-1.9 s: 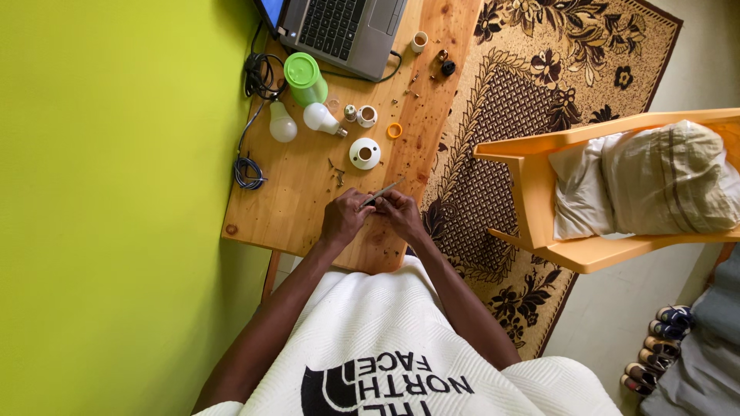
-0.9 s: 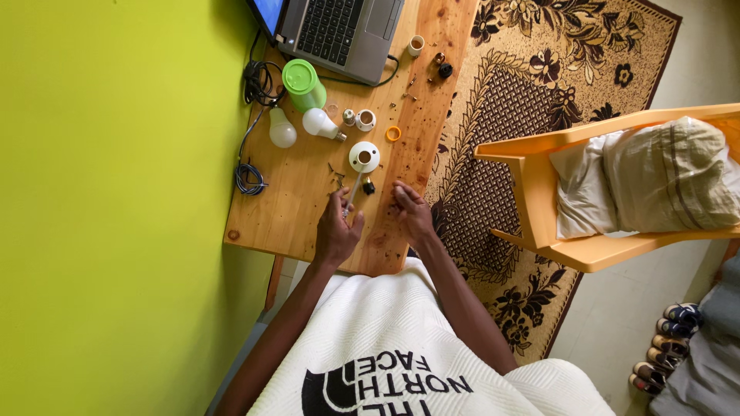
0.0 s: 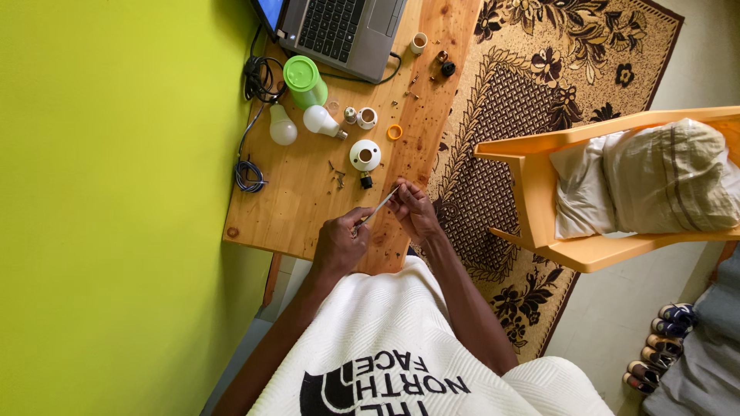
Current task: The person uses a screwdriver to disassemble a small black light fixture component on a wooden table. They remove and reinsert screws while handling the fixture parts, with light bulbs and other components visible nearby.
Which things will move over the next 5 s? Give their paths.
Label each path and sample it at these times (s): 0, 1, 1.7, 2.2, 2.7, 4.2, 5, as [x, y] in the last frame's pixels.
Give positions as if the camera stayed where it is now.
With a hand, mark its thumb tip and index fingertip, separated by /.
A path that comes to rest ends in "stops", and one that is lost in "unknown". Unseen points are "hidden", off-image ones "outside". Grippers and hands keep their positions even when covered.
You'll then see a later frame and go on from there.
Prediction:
clear-handled screwdriver: [372, 214] [373, 215] [374, 220] [357, 220] [342, 220] [354, 240] [353, 239]
left hand: [366, 224]/[371, 208] [370, 223]/[376, 190] [373, 225]/[385, 181] [355, 230]/[365, 188] [341, 228]/[349, 186] [357, 225]/[373, 197] [354, 224]/[370, 198]
right hand: [404, 187]/[396, 184] [405, 184]/[399, 182] [399, 185]/[389, 185] [380, 192]/[370, 190] [360, 192]/[379, 182] [387, 188]/[372, 177] [390, 184]/[378, 175]

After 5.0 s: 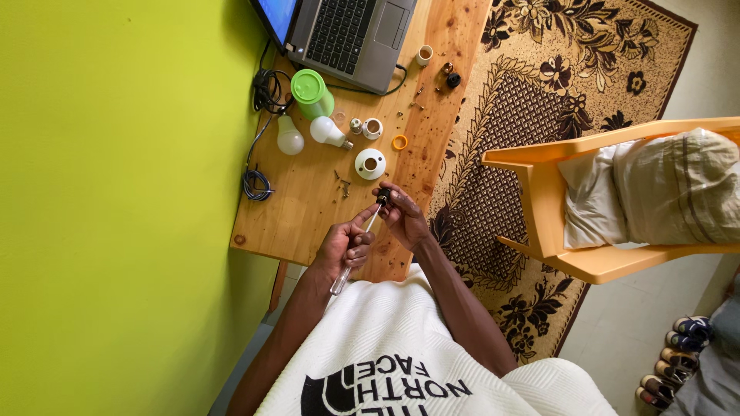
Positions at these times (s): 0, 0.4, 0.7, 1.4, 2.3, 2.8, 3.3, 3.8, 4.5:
clear-handled screwdriver: [358, 247] [360, 245] [360, 248] [366, 215] [369, 213] [369, 215] [374, 213] [342, 218] [371, 190]
small black lamp socket insert: [383, 196] [384, 198] [383, 197] [381, 200] [382, 200] [381, 201] [386, 196] [392, 194] [401, 191]
left hand: [360, 232]/[376, 207] [360, 229]/[374, 207] [362, 228]/[374, 209] [358, 231]/[361, 213] [359, 230]/[361, 216] [362, 223]/[367, 215] [364, 228]/[368, 212] [334, 235]/[336, 218] [377, 197]/[369, 199]
right hand: [395, 193]/[384, 184] [395, 194]/[384, 184] [394, 194]/[383, 184] [393, 191]/[377, 187] [395, 190]/[377, 187] [393, 190]/[377, 188] [400, 186]/[381, 184] [374, 202]/[369, 188] [417, 190]/[403, 180]

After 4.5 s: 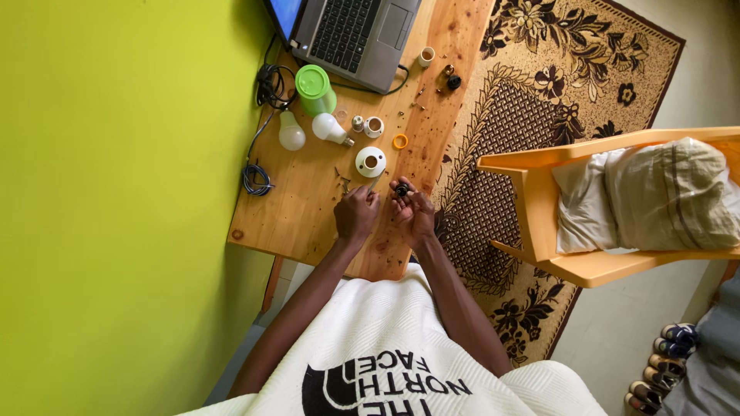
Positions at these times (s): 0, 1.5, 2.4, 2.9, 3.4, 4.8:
clear-handled screwdriver: [371, 188] [374, 199] [355, 199] [345, 203] [369, 191] [351, 198]
small black lamp socket insert: [401, 190] [386, 192] [383, 188] [384, 190] [406, 188] [380, 196]
left hand: [377, 195]/[370, 197] [372, 200]/[380, 187] [366, 195]/[364, 189] [357, 204]/[354, 202] [371, 192]/[365, 194] [374, 195]/[373, 193]
right hand: [417, 189]/[403, 179] [392, 192]/[384, 180] [392, 190]/[382, 177] [382, 202]/[387, 178] [414, 193]/[410, 179] [379, 204]/[386, 191]

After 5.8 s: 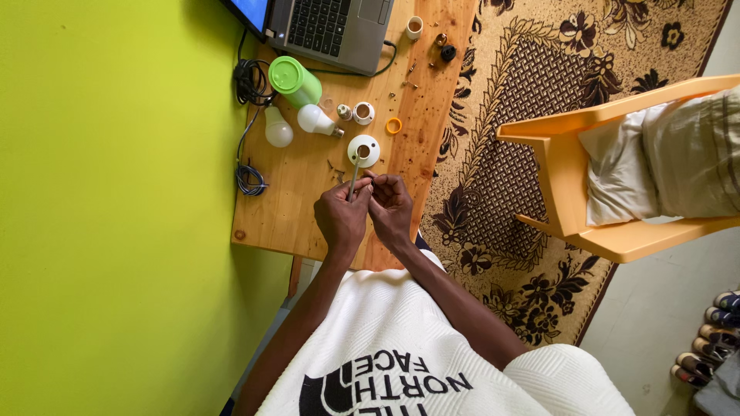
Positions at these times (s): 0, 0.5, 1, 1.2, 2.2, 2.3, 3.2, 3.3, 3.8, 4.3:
clear-handled screwdriver: [351, 188] [343, 193] [338, 196] [334, 187] [337, 196] [336, 194] [370, 199] [369, 199] [333, 217] [326, 215]
small black lamp socket insert: [370, 184] [368, 183] [376, 181] [374, 173] [367, 185] [368, 186] [354, 187] [352, 187] [344, 187] [339, 191]
left hand: [370, 186]/[365, 178] [363, 184]/[361, 178] [356, 184]/[353, 181] [350, 189]/[347, 184] [350, 192]/[348, 188] [349, 192]/[347, 188] [375, 197]/[367, 182] [373, 200]/[368, 184] [329, 189]/[347, 184] [323, 189]/[345, 182]
right hand: [366, 193]/[375, 182] [363, 193]/[376, 182] [372, 187]/[383, 179] [368, 188]/[379, 175] [362, 195]/[373, 183] [364, 196]/[373, 183] [378, 198]/[366, 173] [384, 185]/[366, 171] stops

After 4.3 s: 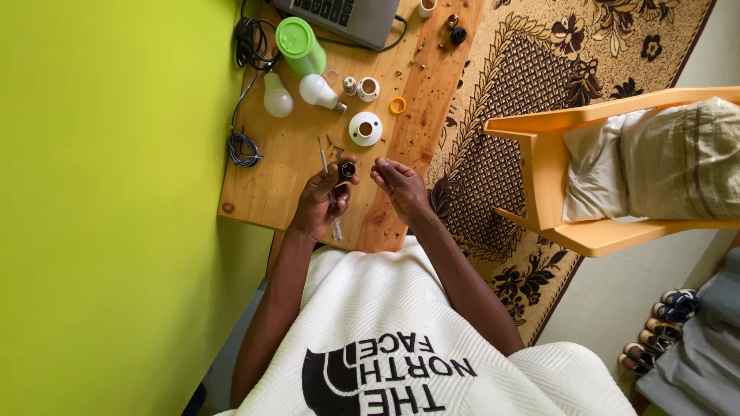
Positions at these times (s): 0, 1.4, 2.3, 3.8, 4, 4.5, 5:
clear-handled screwdriver: [331, 194] [351, 183] [360, 173] [377, 199] [377, 199] [375, 210] [365, 208]
small black lamp socket insert: [347, 170] [377, 157] [373, 181] [368, 176] stops
left hand: [330, 167]/[352, 161] [355, 144]/[384, 152] [370, 168]/[369, 180] [372, 216]/[376, 190] [371, 216]/[376, 191] [372, 221]/[384, 191] [372, 210]/[379, 186]
right hand: [386, 162]/[379, 163] [403, 165]/[406, 160] [381, 193]/[380, 186] [408, 178]/[402, 174] [407, 178]/[401, 174] [399, 189]/[395, 186] [391, 193]/[386, 189]

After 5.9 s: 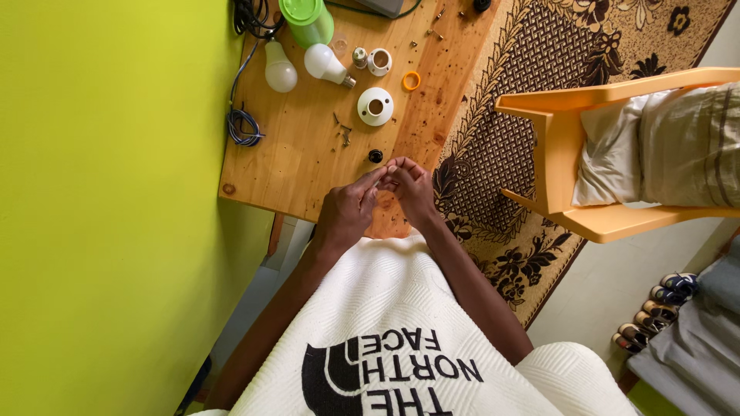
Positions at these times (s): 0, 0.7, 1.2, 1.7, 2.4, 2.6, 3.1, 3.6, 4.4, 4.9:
clear-handled screwdriver: [375, 187] [377, 184] [371, 187] [350, 205] [350, 196] [355, 189] [368, 165] [368, 165] [366, 166] [362, 167]
left hand: [377, 190]/[383, 165] [381, 185]/[388, 159] [375, 185]/[383, 164] [366, 176]/[371, 161] [370, 170]/[374, 158] [371, 169]/[373, 156] [373, 166]/[370, 154] [372, 169]/[364, 159] [374, 168]/[368, 168] [368, 166]/[364, 172]
right hand: [392, 166]/[386, 167] [394, 165]/[385, 167] [389, 169]/[382, 169] [371, 175]/[385, 159] [368, 169]/[374, 151] [368, 167]/[374, 149] [367, 167]/[373, 146] stops

